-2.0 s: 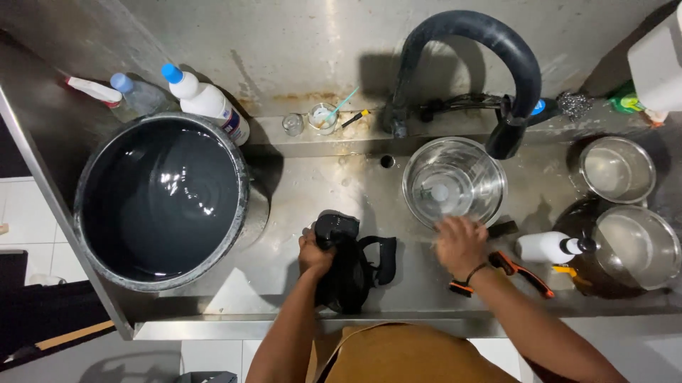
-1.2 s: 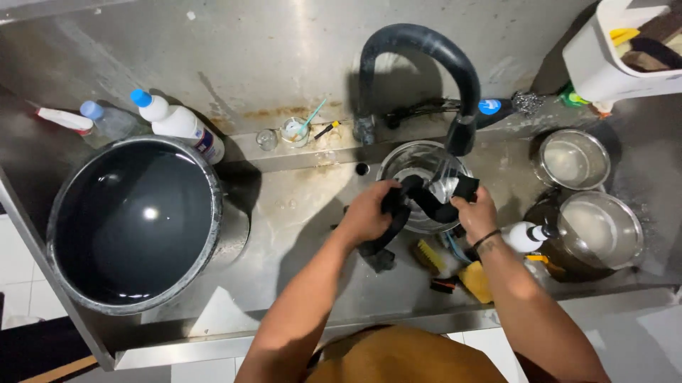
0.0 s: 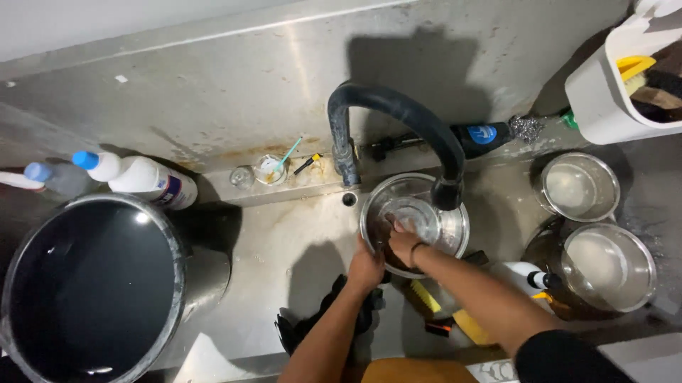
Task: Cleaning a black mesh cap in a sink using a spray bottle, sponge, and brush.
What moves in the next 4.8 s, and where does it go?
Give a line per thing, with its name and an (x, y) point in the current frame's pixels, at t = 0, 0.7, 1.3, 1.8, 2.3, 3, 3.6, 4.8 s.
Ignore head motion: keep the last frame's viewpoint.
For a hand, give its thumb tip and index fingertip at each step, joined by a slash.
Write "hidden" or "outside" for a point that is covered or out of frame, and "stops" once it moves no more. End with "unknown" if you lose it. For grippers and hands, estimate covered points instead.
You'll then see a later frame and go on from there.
black mesh cap: (304, 330) (304, 330) (304, 330) (304, 330) (304, 330) (304, 330) (291, 373) (340, 380)
steel mixing bowl: (415, 224) (414, 229) (408, 261) (389, 272) (425, 248) (439, 232) stops
black curved foam pad: (369, 302) (369, 302) (363, 307) (361, 322) (355, 318) (421, 229) (421, 229) hidden
black curved foam pad: hidden hidden hidden (357, 322) (357, 322) (357, 322) (348, 320) (429, 224)
left hand: (382, 249)/(360, 231) (370, 249)/(364, 241) (356, 295)/(349, 278) (357, 308)/(352, 290) (345, 292)/(341, 280) (384, 236)/(362, 207) (318, 364)/(313, 331) (321, 255)/(325, 265)
right hand: (388, 241)/(390, 227) (409, 269)/(410, 266) (405, 257)/(392, 247) (330, 256)/(342, 241) (406, 276)/(424, 270) (416, 264)/(419, 258) (370, 341)/(368, 326) (419, 261)/(412, 245)

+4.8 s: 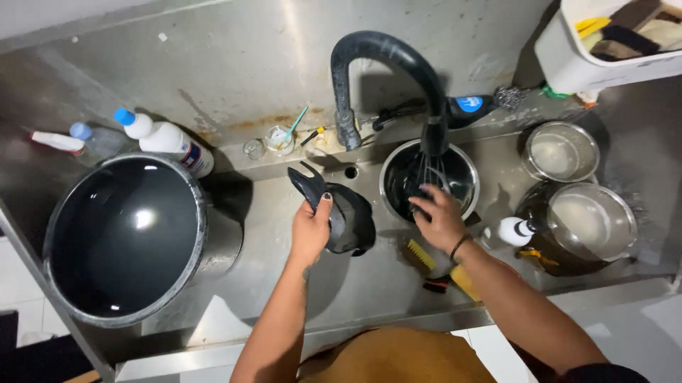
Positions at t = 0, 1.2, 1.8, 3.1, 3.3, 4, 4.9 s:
black mesh cap: (341, 216) (290, 202) (301, 193) (331, 239) (325, 238) (331, 254) (335, 272)
left hand: (325, 197)/(329, 209) (274, 170)/(283, 170) (281, 180)/(292, 188) (318, 243)/(330, 216) (301, 252)/(315, 226) (327, 231)/(331, 233) (311, 258)/(318, 267)
right hand: (414, 214)/(408, 199) (282, 181)/(281, 183) (318, 182)/(318, 200) (385, 244)/(375, 210) (350, 233)/(350, 211) (347, 299)/(341, 285) (335, 265)/(332, 251)

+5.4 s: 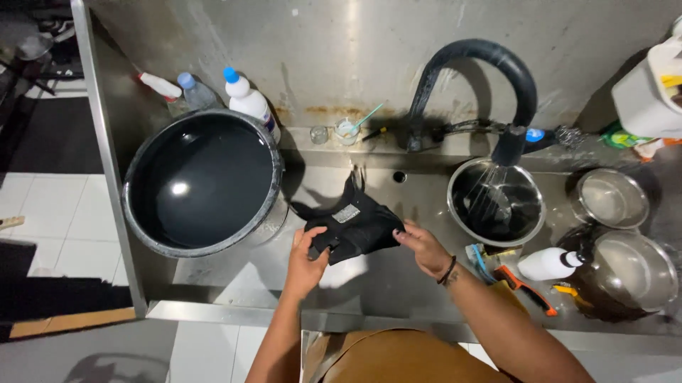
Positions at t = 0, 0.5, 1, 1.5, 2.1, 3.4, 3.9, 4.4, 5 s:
black mesh cap: (352, 226) (367, 250) (382, 251) (391, 252) (389, 251) (385, 230) stops
white pump bottle: (549, 264) (549, 264) (549, 264) (549, 264) (576, 274) (461, 318) (459, 302) (456, 311) (463, 324)
left hand: (329, 251)/(326, 229) (341, 269)/(333, 263) (352, 278)/(342, 281) (373, 236)/(374, 230) (365, 252)/(363, 244) (412, 194)/(421, 182) (397, 198)/(401, 182) (388, 215)/(359, 202) (437, 228)/(438, 208)
right hand: (396, 234)/(391, 226) (390, 250)/(390, 234) (437, 245)/(442, 235) (554, 266)/(599, 251) (608, 261)/(633, 252) (470, 315)/(468, 297) (467, 304)/(479, 291) (468, 313)/(477, 297) (477, 330)/(485, 311)

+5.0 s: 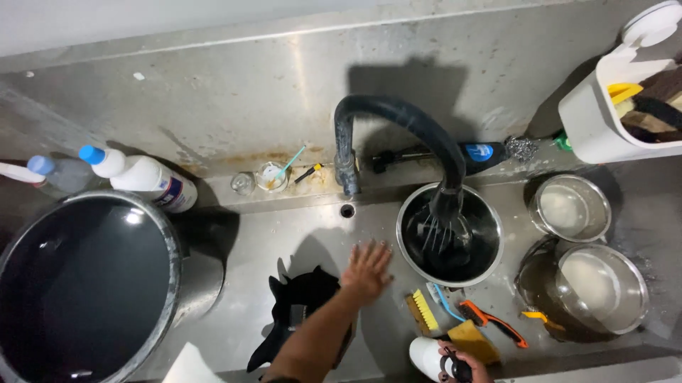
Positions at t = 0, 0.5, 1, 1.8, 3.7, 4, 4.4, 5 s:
white pump bottle: (433, 360) (432, 349) (436, 357) (355, 337) (385, 340) (353, 341) (374, 371) (360, 369)
left hand: (389, 270)/(388, 244) (379, 230)/(381, 211) (337, 243)/(316, 230) (292, 301)/(284, 295) (298, 320)/(296, 310) (297, 318)/(295, 311) (310, 302)/(300, 303) (311, 323)/(316, 307)
right hand: (445, 374)/(451, 352) (455, 351)/(460, 335) (458, 360)/(473, 332) (342, 301)/(340, 276) (370, 306)/(369, 283) (338, 306)/(338, 284) (364, 322)/(361, 299) (338, 337)/(337, 296)

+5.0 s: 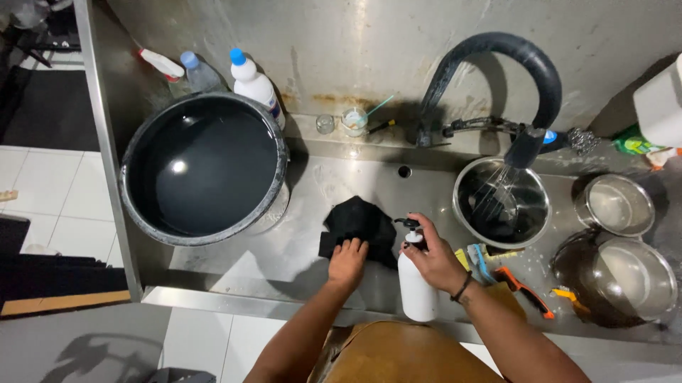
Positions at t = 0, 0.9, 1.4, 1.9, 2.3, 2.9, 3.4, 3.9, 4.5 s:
black mesh cap: (360, 229) (357, 236) (353, 239) (353, 238) (353, 236) (352, 243) (354, 243) stops
white pump bottle: (417, 280) (418, 271) (403, 267) (402, 266) (510, 254) (551, 269) stops
left hand: (360, 256)/(367, 243) (350, 266)/(362, 258) (335, 249)/(336, 247) (341, 250)/(333, 233) (342, 260)/(319, 238) (322, 257)/(325, 235) (330, 260)/(319, 263) stops
right hand: (406, 246)/(409, 215) (403, 240)/(405, 213) (394, 241)/(395, 215) (393, 242)/(393, 218) (529, 263)/(559, 241) (570, 265)/(598, 256) (358, 265)/(356, 259) (357, 260)/(354, 257) (350, 256)/(350, 253)

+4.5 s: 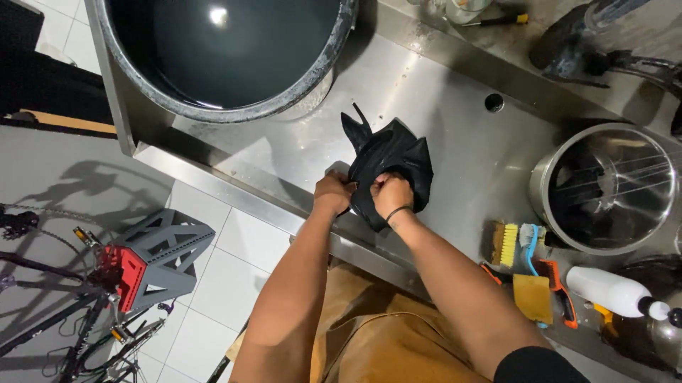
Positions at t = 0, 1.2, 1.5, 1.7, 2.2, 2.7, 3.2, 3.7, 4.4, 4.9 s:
black mesh cap: (390, 167) (388, 178) (386, 177) (385, 176) (386, 176) (386, 172) (387, 176) stops
yellow-bristled scrub brush: (504, 244) (504, 244) (504, 244) (504, 244) (504, 244) (504, 244) (504, 244) (504, 244) (503, 242) (562, 172)
left hand: (353, 188)/(343, 181) (353, 185)/(343, 179) (352, 190)/(343, 181) (353, 196)/(345, 183) (353, 188)/(342, 177) (348, 199)/(340, 177) (352, 190)/(343, 178) (355, 185)/(340, 173) (363, 182)/(348, 172) (364, 179)/(349, 168)
right hand: (376, 185)/(377, 180) (480, 126)/(479, 124) (498, 111)/(496, 104) (495, 113)/(499, 113) (429, 159)/(426, 150) (370, 182)/(372, 182) (479, 120)/(473, 118) (482, 131)/(492, 115) (518, 250)/(529, 215) (558, 178)/(581, 163)

